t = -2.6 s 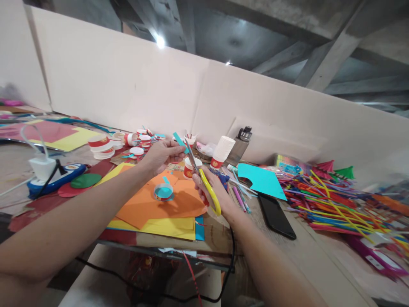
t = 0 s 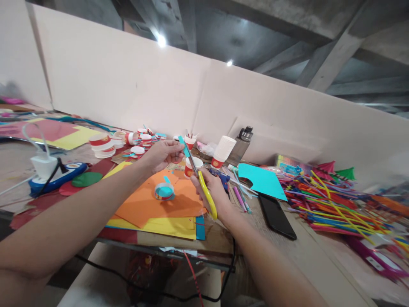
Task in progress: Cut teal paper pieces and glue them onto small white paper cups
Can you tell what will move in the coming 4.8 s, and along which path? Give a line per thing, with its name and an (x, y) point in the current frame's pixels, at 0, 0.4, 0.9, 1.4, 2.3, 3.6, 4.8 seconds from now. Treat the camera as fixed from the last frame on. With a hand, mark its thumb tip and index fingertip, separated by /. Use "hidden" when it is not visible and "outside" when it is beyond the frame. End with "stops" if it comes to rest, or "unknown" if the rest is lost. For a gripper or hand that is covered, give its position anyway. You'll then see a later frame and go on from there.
yellow-handled scissors: hidden (209, 174) (209, 173) (208, 173) (207, 173) (209, 168) (200, 177)
teal paper strip: (184, 146) (189, 154) (192, 161) (190, 161) (183, 158) (196, 166) (179, 143)
left hand: (186, 146)/(181, 149) (190, 155)/(186, 155) (194, 158)/(197, 161) (190, 157)/(196, 157) (190, 154)/(181, 160) (201, 168)/(194, 169) (181, 143)/(178, 143)

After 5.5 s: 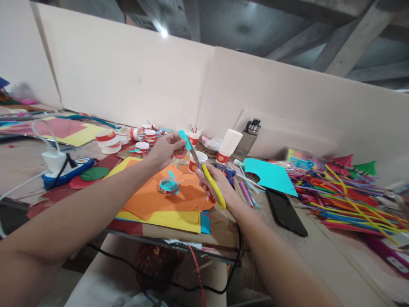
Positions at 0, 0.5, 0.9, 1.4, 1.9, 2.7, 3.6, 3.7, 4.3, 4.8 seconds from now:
teal paper strip: (185, 140) (185, 140) (185, 140) (185, 141) (186, 142) (186, 144) (188, 147) (189, 148) (188, 148) (189, 152)

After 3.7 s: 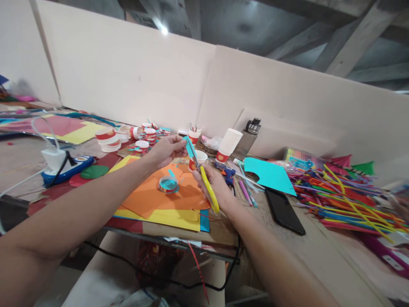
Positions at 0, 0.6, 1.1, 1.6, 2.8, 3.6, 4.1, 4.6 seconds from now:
yellow-handled scissors: (203, 174) (204, 175) (204, 175) (206, 176) (206, 189) stops
teal paper strip: (189, 147) (188, 147) (189, 150) (185, 156) (175, 149) (169, 144) stops
left hand: (189, 141)/(184, 144) (189, 141)/(185, 145) (188, 144)/(186, 148) (183, 149)/(183, 150) (176, 148)/(176, 147) (170, 143)/(168, 143) stops
right hand: (192, 174)/(195, 176) (192, 174)/(196, 176) (192, 173)/(197, 178) (194, 176)/(199, 181) (188, 164)/(187, 165) (181, 164)/(181, 167) (181, 167)/(185, 166) (182, 166)/(181, 165)

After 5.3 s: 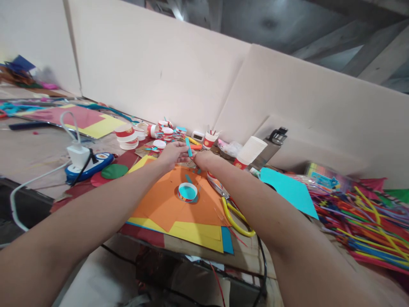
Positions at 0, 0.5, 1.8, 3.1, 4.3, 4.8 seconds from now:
teal paper strip: (189, 148) (190, 148) (194, 154) (213, 166) stops
teal paper strip: hidden (198, 170) (202, 155) (215, 165) stops
left hand: (192, 147)/(189, 147) (191, 147)/(189, 148) (198, 154)/(194, 154) (217, 171)/(211, 172) (216, 169)/(209, 171) (215, 167)/(212, 169)
right hand: (204, 169)/(199, 166) (202, 171)/(199, 165) (203, 150)/(204, 150) (218, 159)/(216, 163) (214, 161)/(216, 166) (217, 162)/(218, 166)

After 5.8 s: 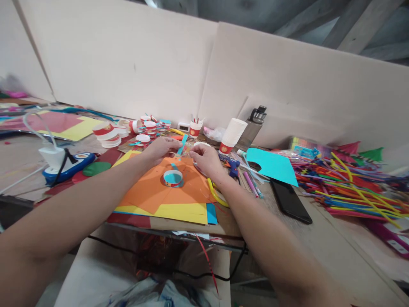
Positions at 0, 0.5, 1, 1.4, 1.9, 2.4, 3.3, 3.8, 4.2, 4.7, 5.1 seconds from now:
teal paper strip: (183, 144) (177, 139) (175, 137) (177, 139) (187, 146) (190, 148) stops
short teal paper piece: (174, 166) (174, 166) (174, 166) (184, 147) (196, 141) (195, 144) stops
left hand: (184, 145)/(181, 148) (178, 140)/(176, 142) (176, 138)/(175, 139) (179, 139)/(176, 143) (190, 147)/(186, 149) (193, 149)/(190, 152) stops
right hand: (190, 152)/(190, 155) (175, 167)/(180, 169) (172, 165)/(172, 161) (186, 152)/(184, 152) (195, 145)/(197, 145) (193, 146)/(198, 147) (191, 147)/(194, 149) stops

